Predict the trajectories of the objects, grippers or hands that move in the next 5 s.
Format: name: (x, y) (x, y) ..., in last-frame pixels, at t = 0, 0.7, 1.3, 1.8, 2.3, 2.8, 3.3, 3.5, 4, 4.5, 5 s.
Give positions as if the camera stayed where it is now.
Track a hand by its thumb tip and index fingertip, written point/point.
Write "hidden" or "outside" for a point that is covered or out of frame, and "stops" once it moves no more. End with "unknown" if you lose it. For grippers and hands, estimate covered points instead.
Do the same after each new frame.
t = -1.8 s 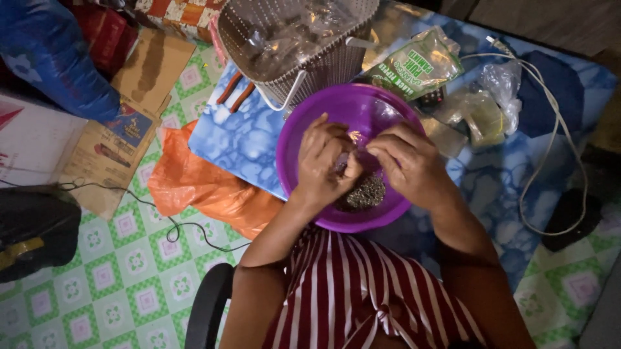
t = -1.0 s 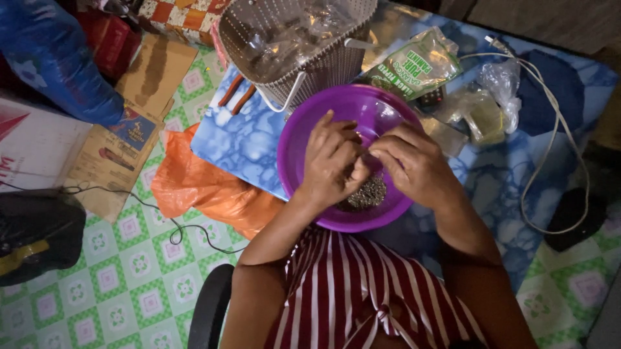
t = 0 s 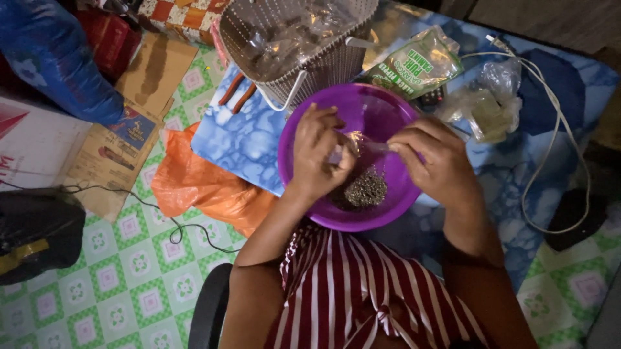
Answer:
small clear plastic bag: (363, 148) (362, 151) (367, 153) (352, 148) (350, 154) (355, 164) (350, 156) (351, 161) (289, 102) (312, 48) (329, 9)
left hand: (349, 142)/(345, 144) (353, 146)/(348, 146) (367, 150)/(361, 148) (351, 140)/(350, 132) (361, 151)/(360, 152) (357, 158)/(353, 165) (348, 157)/(346, 147) (355, 159)/(354, 151) (312, 92)/(312, 101) outside (322, 9)/(327, 3)
right hand: (394, 140)/(388, 141) (385, 143)/(380, 147) (381, 145)/(378, 147) (382, 138)/(378, 141) (371, 146)/(368, 143) (380, 153)/(379, 158) (387, 149)/(380, 155) (380, 150)/(374, 157) (395, 146)/(395, 148) (401, 150)/(400, 148) (406, 148)/(406, 145)

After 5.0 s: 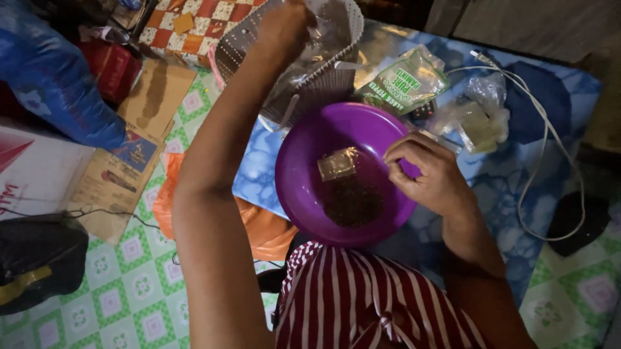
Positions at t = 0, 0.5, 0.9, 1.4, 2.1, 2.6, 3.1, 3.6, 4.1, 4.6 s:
small clear plastic bag: (337, 165) (337, 165) (337, 165) (340, 161) (334, 160) (332, 165) (332, 160) (332, 172) (334, 179) (332, 170)
left hand: (306, 34)/(310, 28) (299, 65)/(297, 60) (291, 22)/(293, 16) (332, 162)/(333, 158) (329, 158)/(325, 151) (334, 163)/(338, 155) (320, 153)/(316, 136) (330, 164)/(328, 147) (337, 170)/(335, 167) (334, 167)/(337, 166)
right hand: (390, 163)/(389, 161) (390, 165)/(390, 162) (395, 158)/(395, 154) (392, 151)/(389, 154) (378, 149)/(374, 148) (355, 155)/(352, 156) (361, 155)/(355, 161) (345, 162)/(343, 166) (340, 166)/(339, 166) (341, 157)/(341, 155)

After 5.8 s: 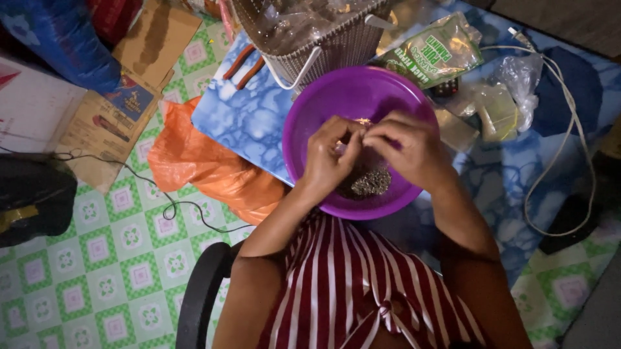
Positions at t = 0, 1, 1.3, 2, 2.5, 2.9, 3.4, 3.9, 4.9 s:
left hand: (361, 133)/(365, 136) (361, 138)/(365, 138) (363, 142)/(365, 130) (371, 150)/(364, 142) (362, 142)/(358, 143) (353, 133)/(355, 135) (353, 134)/(349, 136) (352, 134)/(350, 137) (362, 150)/(347, 147)
right hand: (369, 136)/(369, 135) (374, 132)/(372, 132) (373, 133)/(372, 132) (372, 139)/(370, 139) (365, 150)/(366, 142) (363, 156)/(361, 154) (358, 167)/(358, 162) (356, 169)/(355, 164) (356, 164)/(358, 161)

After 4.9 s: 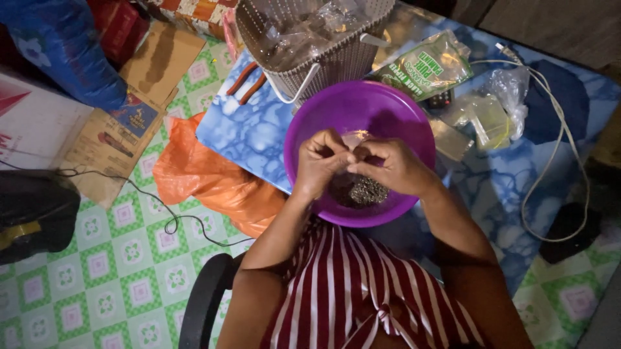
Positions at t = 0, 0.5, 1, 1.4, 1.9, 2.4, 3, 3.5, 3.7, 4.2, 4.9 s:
small clear plastic bag: (350, 153) (351, 153) (355, 155) (353, 153) (351, 159) (355, 152) (359, 138) (351, 142) (352, 146) (336, 135) (341, 151)
left hand: (359, 157)/(344, 154) (360, 156)/(353, 154) (354, 149)/(359, 152) (358, 153)/(349, 155) (360, 155)/(352, 155) (362, 158)/(358, 155) (359, 155)/(354, 137) (363, 157)/(358, 143) (354, 149)/(348, 129) (330, 134)/(329, 114) (329, 141)/(331, 132)
right hand: (353, 171)/(355, 167) (356, 166)/(357, 157) (359, 166)/(357, 142) (364, 166)/(361, 138) (367, 162)/(362, 149) (360, 165)/(365, 163) (375, 141)/(369, 139) (376, 141)/(365, 141) (376, 135)/(360, 134) (333, 156)/(340, 140) (342, 167)/(346, 147)

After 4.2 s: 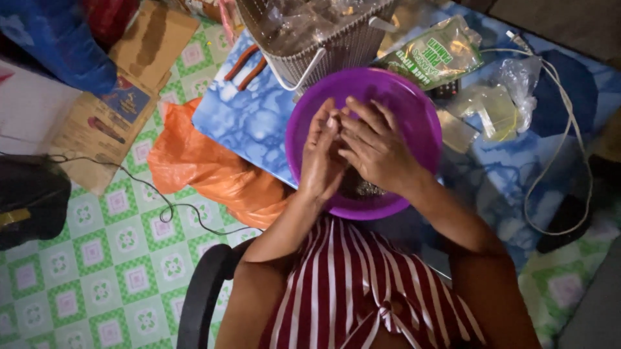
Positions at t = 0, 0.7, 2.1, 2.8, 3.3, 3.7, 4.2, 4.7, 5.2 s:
small clear plastic bag: (339, 126) (343, 142) (343, 139) (348, 139) (347, 140) (348, 139) (353, 141) stops
left hand: (332, 124)/(331, 103) (330, 132)/(333, 122) (325, 126)/(339, 118) (329, 126)/(344, 121) (329, 126)/(343, 122) (329, 128)/(341, 122) (335, 132)/(345, 127) (342, 134)/(355, 128) (345, 137)/(357, 132)
right hand: (335, 148)/(343, 131) (343, 159)/(348, 138) (381, 198)/(374, 199) (368, 208)/(375, 211) (371, 197)/(372, 201) (371, 196)/(374, 199) (386, 166)/(387, 167) (372, 148)/(376, 151) (373, 147)/(377, 151)

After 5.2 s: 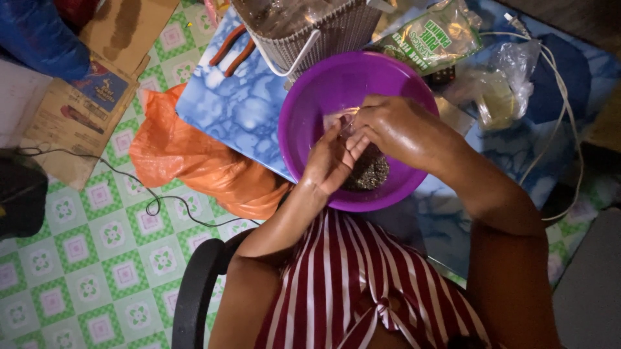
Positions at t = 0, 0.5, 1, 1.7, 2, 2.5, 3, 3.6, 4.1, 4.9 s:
left hand: (335, 123)/(348, 117) (334, 121)/(343, 117) (335, 122)/(339, 115) (340, 126)/(345, 124) (340, 125)/(345, 123) (340, 125)/(341, 129) (330, 121)/(341, 117) (325, 118)/(339, 115) (325, 118)/(339, 115) (331, 121)/(344, 117)
right hand: (365, 134)/(370, 138) (365, 135)/(374, 139) (362, 136)/(367, 140) (359, 129)/(365, 131) (356, 129)/(363, 131) (359, 131)/(365, 136) (373, 139)/(372, 139) (368, 185)/(377, 188) (368, 181)/(378, 186) (355, 137)/(354, 133)

